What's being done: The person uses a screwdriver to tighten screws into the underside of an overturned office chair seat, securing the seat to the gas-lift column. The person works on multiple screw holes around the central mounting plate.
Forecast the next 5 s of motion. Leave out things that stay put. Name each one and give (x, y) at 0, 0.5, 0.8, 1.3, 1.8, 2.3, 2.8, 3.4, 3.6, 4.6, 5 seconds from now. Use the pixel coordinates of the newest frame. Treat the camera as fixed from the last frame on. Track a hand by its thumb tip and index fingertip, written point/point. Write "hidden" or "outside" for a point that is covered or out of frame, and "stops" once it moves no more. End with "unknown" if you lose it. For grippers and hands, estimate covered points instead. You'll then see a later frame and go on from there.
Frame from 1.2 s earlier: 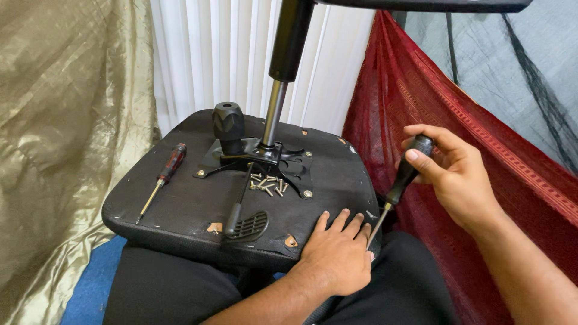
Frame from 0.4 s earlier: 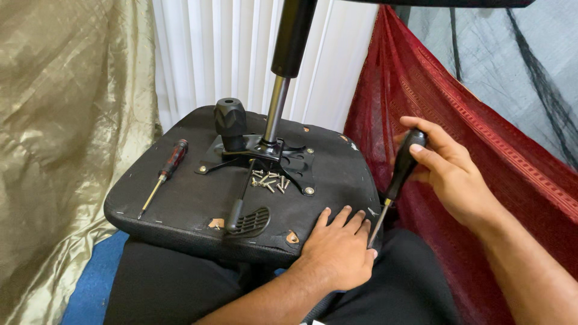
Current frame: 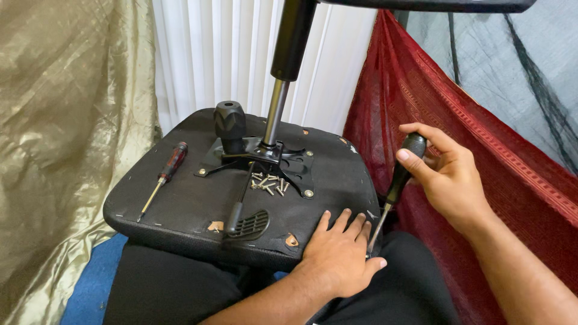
left hand: (383, 263)/(365, 219) (374, 255)/(371, 223) (376, 256)/(371, 224) (371, 257)/(372, 226) (370, 256)/(367, 222) (369, 258)/(365, 222) (369, 258)/(364, 223) (373, 262)/(368, 223) (382, 265)/(368, 222) (374, 256)/(366, 224) (373, 255)/(365, 224)
right hand: (399, 155)/(400, 129) (399, 162)/(405, 134) (409, 155)/(400, 128) (414, 156)/(401, 129) (412, 155)/(399, 130) (408, 158)/(398, 129) (410, 157)/(400, 131) (402, 159)/(398, 131) (409, 167)/(401, 131) (415, 157)/(408, 133) (397, 165)/(404, 137)

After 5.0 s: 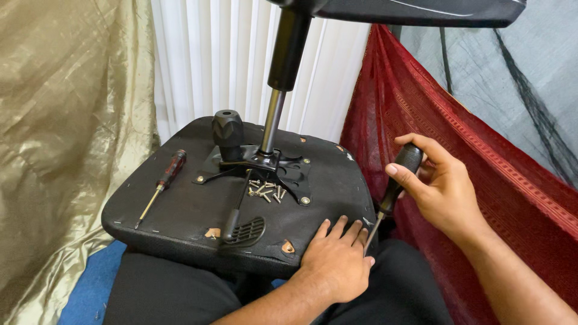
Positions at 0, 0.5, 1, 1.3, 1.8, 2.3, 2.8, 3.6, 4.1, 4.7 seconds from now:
right hand: (391, 171)/(398, 144) (393, 170)/(399, 146) (388, 173)/(394, 141) (397, 175)/(395, 135) (399, 179)/(397, 138) (406, 171)/(395, 138) (402, 163)/(392, 139) (409, 164)/(397, 140) stops

